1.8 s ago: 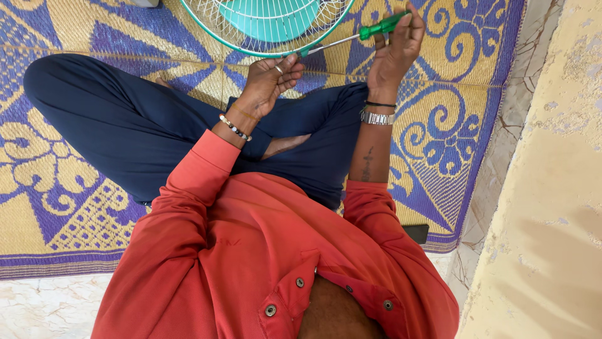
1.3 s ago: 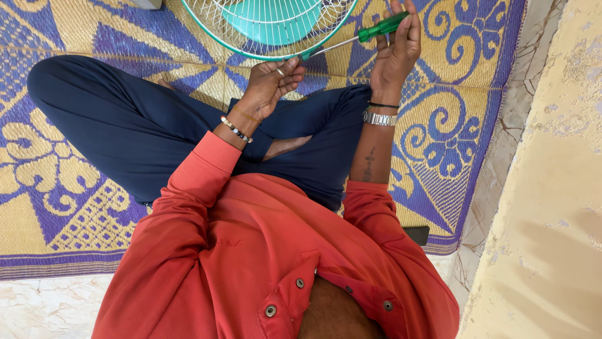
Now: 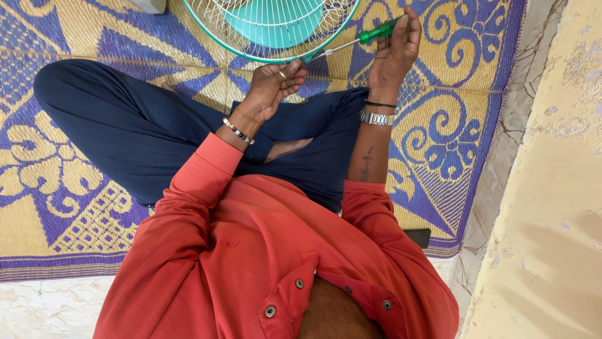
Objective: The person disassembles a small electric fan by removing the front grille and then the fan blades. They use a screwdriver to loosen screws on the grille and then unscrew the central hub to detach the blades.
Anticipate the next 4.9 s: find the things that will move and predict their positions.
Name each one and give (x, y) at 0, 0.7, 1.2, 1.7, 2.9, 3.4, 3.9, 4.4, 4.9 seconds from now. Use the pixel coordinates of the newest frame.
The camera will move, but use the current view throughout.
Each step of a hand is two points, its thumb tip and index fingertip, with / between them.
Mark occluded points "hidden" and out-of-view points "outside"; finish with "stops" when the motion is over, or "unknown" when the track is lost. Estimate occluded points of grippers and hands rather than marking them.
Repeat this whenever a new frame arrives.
green-handled screwdriver: (365, 38) (333, 57) (318, 72) stops
front fan grille with teal rim and red badge: (272, 14) (273, 9) (282, 1) outside outside outside outside (277, 15) (282, 21)
left hand: (295, 64)/(300, 68) (261, 59)/(265, 61) (207, 27)/(213, 25) (212, 19)/(218, 19) (209, 14)/(214, 17) (213, 16)/(218, 15) (235, 48)/(225, 41) (272, 55)/(277, 65) (277, 49)/(276, 64)
right hand: (403, 25)/(408, 8) (365, 35)/(359, 33) (371, 26)/(364, 25) (368, 25)/(366, 23) (367, 14)/(363, 14) (370, 18)/(367, 10) (364, 25)/(365, 13) (356, 34)/(352, 35) (339, 43)/(340, 41)

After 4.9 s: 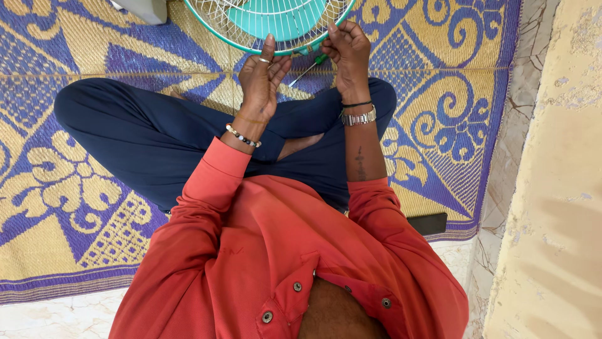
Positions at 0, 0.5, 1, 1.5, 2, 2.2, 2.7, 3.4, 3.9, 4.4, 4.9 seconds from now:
green-handled screwdriver: (315, 64) (317, 58) (345, 35) (364, 35) (362, 33) (362, 41) (360, 38) (361, 39) (359, 36) stops
front fan grille with teal rim and red badge: (270, 11) (266, 16) (267, 23) stops
left hand: (269, 41)/(270, 57) (281, 53)/(288, 57) (296, 61)/(304, 59) (295, 59)/(302, 58) (295, 60)/(302, 59) (295, 60)/(302, 60) stops
right hand: (332, 26)/(333, 25) (332, 31)/(340, 37) (361, 19)/(380, 15) (387, 32)/(400, 11) (387, 36)/(402, 14) (398, 36)/(403, 18) (398, 32)/(404, 12) (403, 31)/(405, 10) (396, 31)/(403, 10) (395, 30)/(403, 8) (390, 26)/(401, 5)

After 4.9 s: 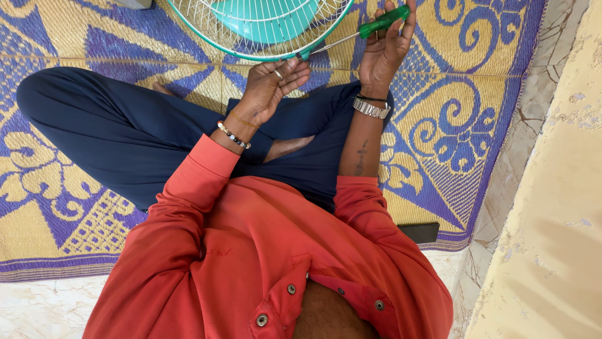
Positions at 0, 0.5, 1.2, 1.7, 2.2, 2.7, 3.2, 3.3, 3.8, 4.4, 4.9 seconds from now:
green-handled screwdriver: (363, 32) (335, 41) (330, 55) (330, 55) (330, 55) (330, 55) (330, 55) (330, 55) (330, 55) hidden hidden
front fan grille with teal rim and red badge: (261, 12) (264, 8) outside outside outside outside outside outside outside outside outside
left hand: (293, 63)/(299, 62) (294, 62)/(299, 60) (218, 30)/(226, 28) (220, 25)/(228, 27) (217, 21)/(224, 28) outside outside outside outside outside outside
right hand: (398, 26)/(413, 3) (356, 21)/(362, 17) (362, 27)/(356, 19) (350, 28)/(358, 17) (351, 25)/(358, 14) (370, 15)/(377, 4) (353, 0)/outside outside outside outside outside

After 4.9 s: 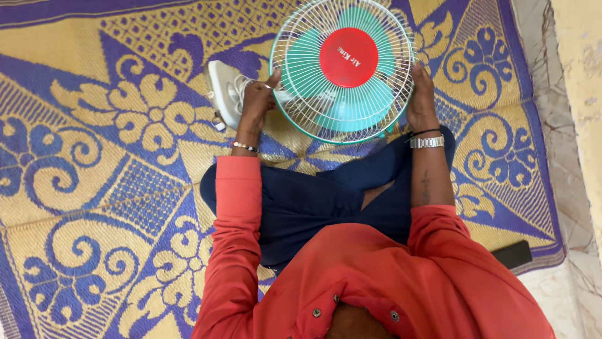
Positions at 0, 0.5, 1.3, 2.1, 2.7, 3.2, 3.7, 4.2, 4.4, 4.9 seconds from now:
front fan grille with teal rim and red badge: (345, 66) (349, 52) (344, 54) (342, 59) (349, 52) (355, 56) (335, 94) (333, 94) (336, 80) (367, 55)
left hand: (278, 74)/(269, 93) (269, 62)/(265, 83) (273, 61)/(260, 88) (274, 61)/(259, 90) (272, 59)/(263, 83) (236, 69)/(256, 61) (211, 89)/(226, 49) (225, 94)/(245, 56) (232, 98)/(242, 59) (260, 90)/(265, 48)
right hand: (416, 66)/(405, 60) (409, 55)/(401, 47) (408, 59)/(400, 53) (406, 58)/(396, 53) (418, 55)/(412, 40) (418, 101)/(483, 37) (399, 86)/(413, 80) (401, 82)/(441, 36) (444, 59)/(419, 47) (424, 76)/(416, 51)

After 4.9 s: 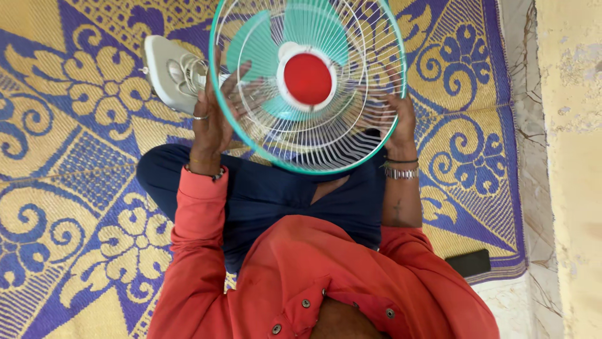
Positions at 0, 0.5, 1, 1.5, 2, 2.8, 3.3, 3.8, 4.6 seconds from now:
front fan grille with teal rim and red badge: (308, 77) (433, 30) (409, 24) (397, 18) (398, 24) (385, 22) stops
white blade hub cap: (290, 52) (290, 52) (290, 52) (290, 52) (290, 52) (290, 52) (290, 52) (290, 52) outside
left hand: (201, 99)/(218, 52) (213, 74)/(202, 63) (213, 72)/(230, 75) (215, 60)/(236, 71) (223, 64)/(237, 65) (218, 46)/(193, 26) unknown
right hand: (390, 96)/(387, 69) (432, 73)/(426, 62) (405, 73)/(418, 77) (395, 63)/(407, 69) (386, 72)/(397, 66) (419, 63)/(454, 65) (202, 219)/(217, 215) (260, 208)/(264, 204) outside

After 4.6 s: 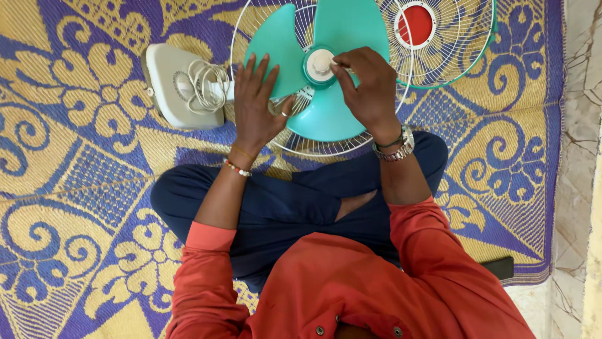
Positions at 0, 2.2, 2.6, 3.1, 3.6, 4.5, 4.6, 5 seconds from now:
white blade hub cap: (321, 64) hidden hidden hidden hidden (325, 47) (324, 46) (322, 53)
left hand: (292, 99)/(278, 67) (259, 98)/(253, 79) (259, 97)/(262, 80) (261, 99)/(265, 80) (268, 82)/(247, 63) (312, 91)/(297, 71) stops

